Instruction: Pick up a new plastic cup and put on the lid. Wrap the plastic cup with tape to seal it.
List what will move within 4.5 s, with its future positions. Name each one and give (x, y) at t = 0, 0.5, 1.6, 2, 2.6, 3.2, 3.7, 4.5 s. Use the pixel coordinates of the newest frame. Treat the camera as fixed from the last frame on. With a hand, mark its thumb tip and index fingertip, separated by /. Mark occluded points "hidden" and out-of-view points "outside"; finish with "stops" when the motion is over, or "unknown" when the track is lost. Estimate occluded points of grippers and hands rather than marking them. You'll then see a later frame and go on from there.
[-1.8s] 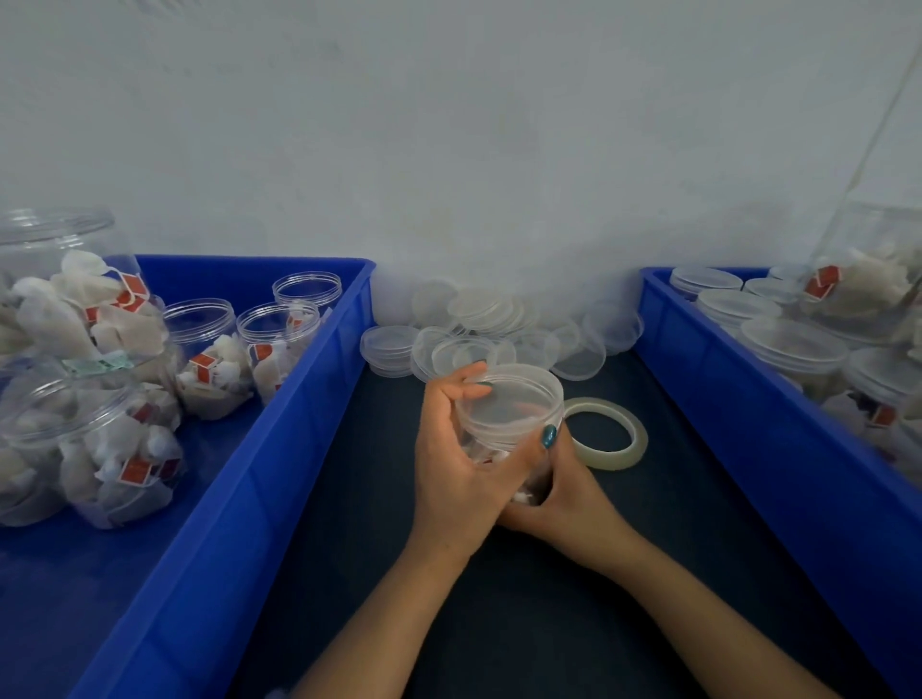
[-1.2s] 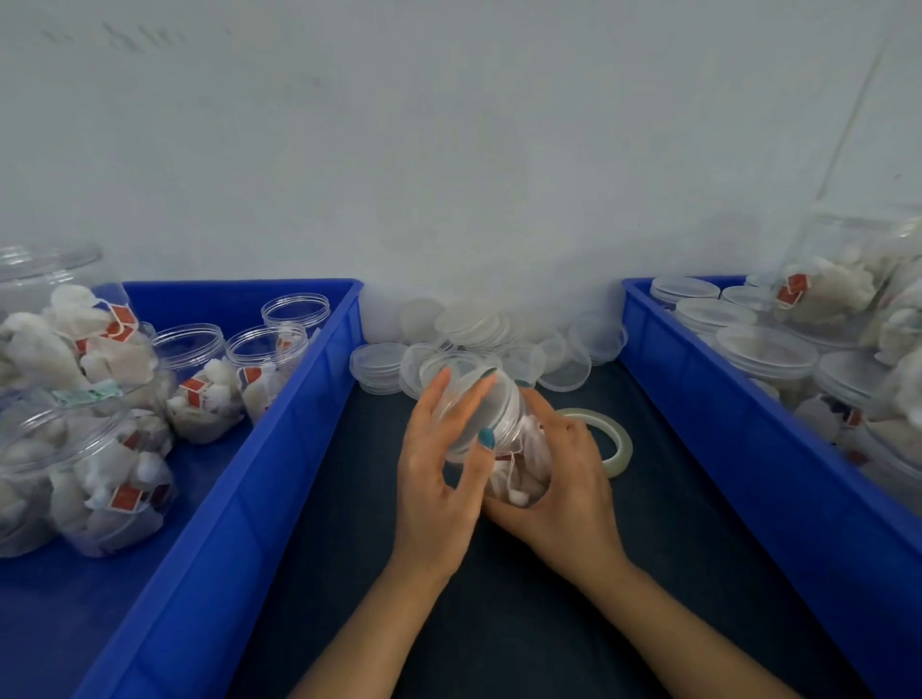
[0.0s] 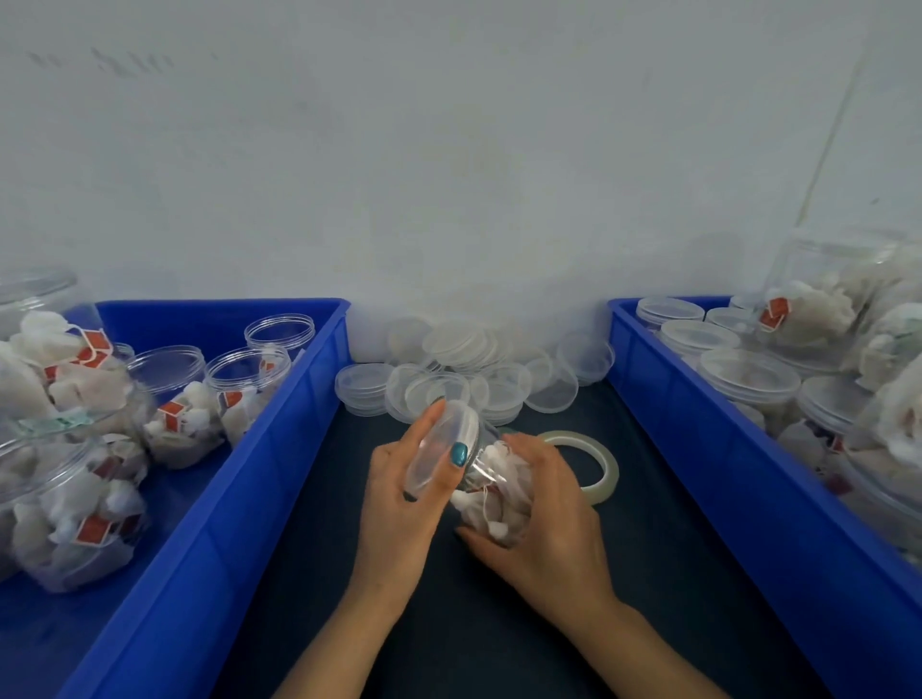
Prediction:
clear plastic cup of tea bags: (486, 481) (480, 482) (471, 499) (469, 508) (473, 483) stops
translucent round plastic lid: (439, 450) (431, 447) (434, 454) (456, 449) (470, 430) stops
roll of clear tape: (573, 467) (573, 467) (573, 467) (568, 467) (556, 419) (532, 430) (556, 417) (543, 421)
left hand: (456, 456)/(441, 396) (449, 448)/(435, 405) (482, 471)/(440, 403) (511, 495)/(447, 410) (502, 483)/(443, 395) (481, 472)/(470, 469) (502, 478)/(479, 486) (510, 494)/(462, 491)
right hand: (458, 527)/(500, 439) (457, 530)/(496, 431) (454, 548)/(476, 438) (544, 470)/(537, 437) (563, 435)/(565, 442) (528, 486)/(517, 462) (545, 467)/(537, 435) (533, 469)/(522, 439)

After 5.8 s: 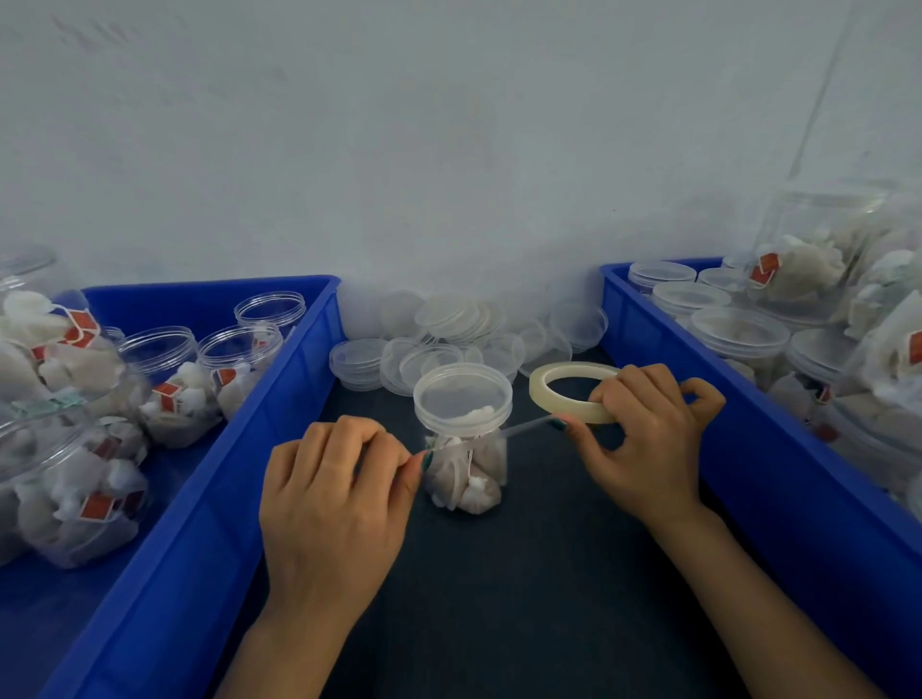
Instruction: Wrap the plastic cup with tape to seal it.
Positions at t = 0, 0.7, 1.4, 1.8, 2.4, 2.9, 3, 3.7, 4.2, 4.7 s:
clear plastic cup of tea bags: (464, 447) (464, 447) (460, 441) (466, 452) (472, 463) (481, 465) (484, 468) (495, 480) (495, 470) (476, 473)
translucent round plastic lid: (462, 395) (462, 395) (460, 386) (467, 397) (472, 398) (488, 403) (493, 407) (506, 421) (493, 413) (479, 408)
roll of clear tape: (581, 392) (573, 393) (561, 405) (564, 402) (555, 402) (571, 377) (572, 376) (560, 396) stops
left hand: (410, 444)/(382, 457) (402, 432)/(385, 443) (467, 399)/(419, 353) (464, 417)/(449, 379) (555, 378)/(517, 362) (560, 420)/(511, 372) (551, 422)/(517, 374) (551, 455)/(538, 353) (548, 453)/(459, 364) (534, 433)/(479, 363)
right hand: (566, 399)/(598, 412) (560, 394)/(588, 405) (537, 394)/(572, 407) (548, 395)/(572, 410) (552, 397)/(568, 418) (564, 406)/(574, 409) (563, 399)/(576, 407) (545, 420)/(552, 416) (537, 424)/(553, 422) (563, 409)/(562, 425)

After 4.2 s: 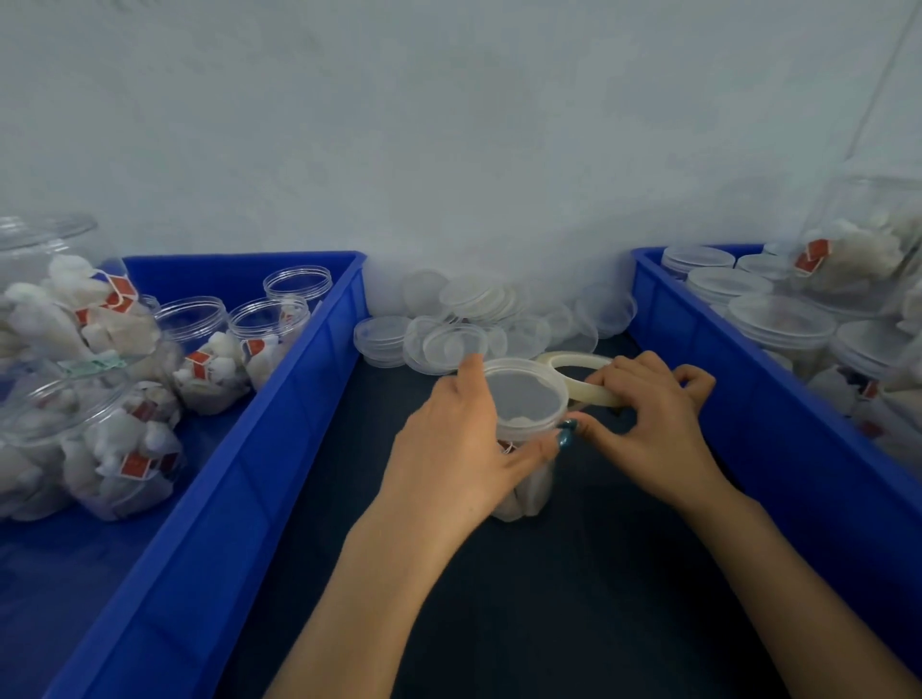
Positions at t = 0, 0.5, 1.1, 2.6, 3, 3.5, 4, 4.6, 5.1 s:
clear plastic cup of tea bags: (520, 450) (500, 452) (503, 463) (493, 463) (493, 468) (495, 471) (494, 478) (489, 477) (497, 473)
translucent round plastic lid: (519, 393) (505, 388) (511, 397) (504, 396) (505, 404) stops
roll of clear tape: (585, 379) (589, 380) (591, 388) (582, 380) (577, 384) (564, 392) (560, 400) (557, 396) (567, 391)
left hand: (574, 436)/(486, 343) (561, 415)/(506, 344) (564, 442)/(549, 371) (553, 425)/(522, 357) (551, 430)/(532, 350) (570, 452)/(524, 370) (560, 443)/(535, 379) (557, 445)/(527, 385) (567, 428)/(528, 375)
right hand: (564, 407)/(579, 406) (591, 392)/(588, 409) (573, 404)/(585, 408) (564, 403)/(596, 424) (556, 407)/(597, 436) (550, 416)/(564, 419) (558, 408)/(568, 441) (555, 404)/(567, 429) (563, 414)/(561, 420)

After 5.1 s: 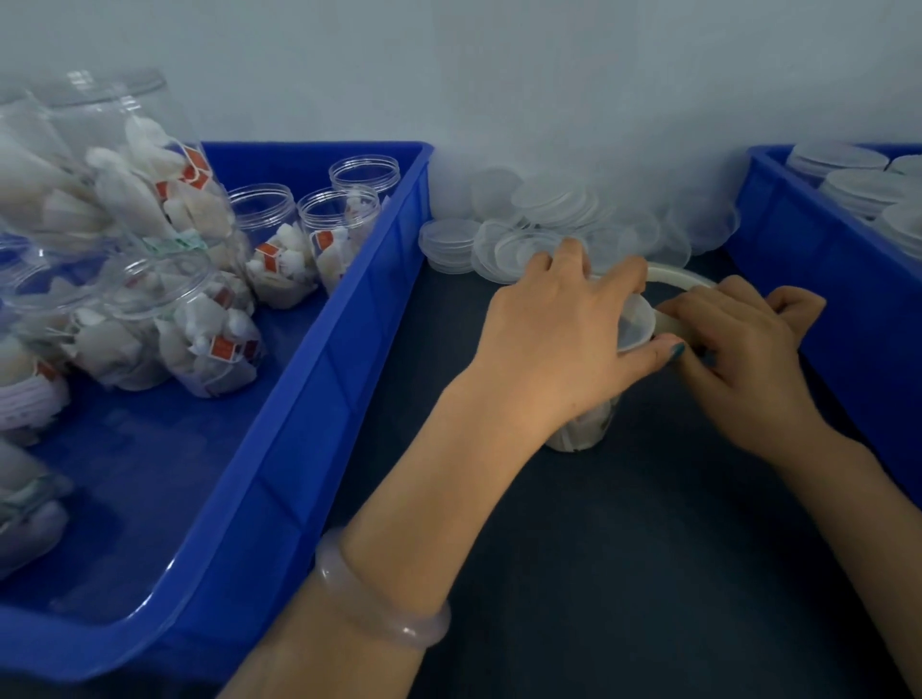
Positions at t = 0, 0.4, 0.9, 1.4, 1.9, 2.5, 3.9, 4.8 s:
clear plastic cup of tea bags: (585, 382) (576, 384) (581, 384) (579, 381) (579, 382) (579, 384) (601, 410) (594, 400)
translucent round plastic lid: (605, 317) (600, 316) (599, 319) (596, 316) (597, 317) (595, 313) (619, 335) (613, 335)
roll of clear tape: (674, 301) (670, 301) (658, 310) (663, 306) (660, 311) (659, 301) (672, 332) (690, 356)
left hand: (678, 339)/(632, 280) (664, 345)/(637, 285) (679, 345)/(634, 290) (657, 337)/(636, 291) (658, 333)/(633, 296) (658, 331)/(634, 290) (684, 363)/(663, 322) (582, 291)/(601, 274)
right hand: (668, 325)/(659, 334) (660, 315)/(660, 336) (668, 326)/(644, 340) (679, 330)/(637, 342) (674, 346)/(642, 363) (661, 335)/(644, 349) (660, 341)/(653, 370) (614, 356)/(622, 287)

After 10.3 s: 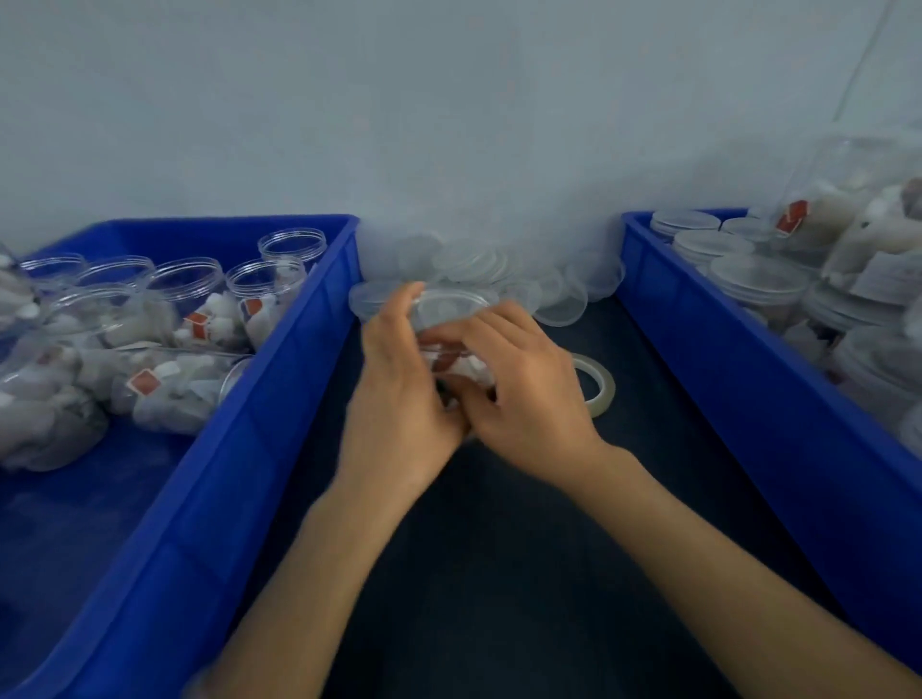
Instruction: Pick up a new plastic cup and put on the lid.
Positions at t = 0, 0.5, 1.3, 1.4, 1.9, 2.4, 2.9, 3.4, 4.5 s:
clear plastic cup of tea bags: hidden hidden (483, 381) (483, 379) (477, 383) (478, 385) (481, 374) (484, 345) (484, 351)
translucent round plastic lid: (451, 305) (451, 305) (466, 301) (474, 284) (485, 327) (475, 342) (491, 332) (537, 296) (527, 303)

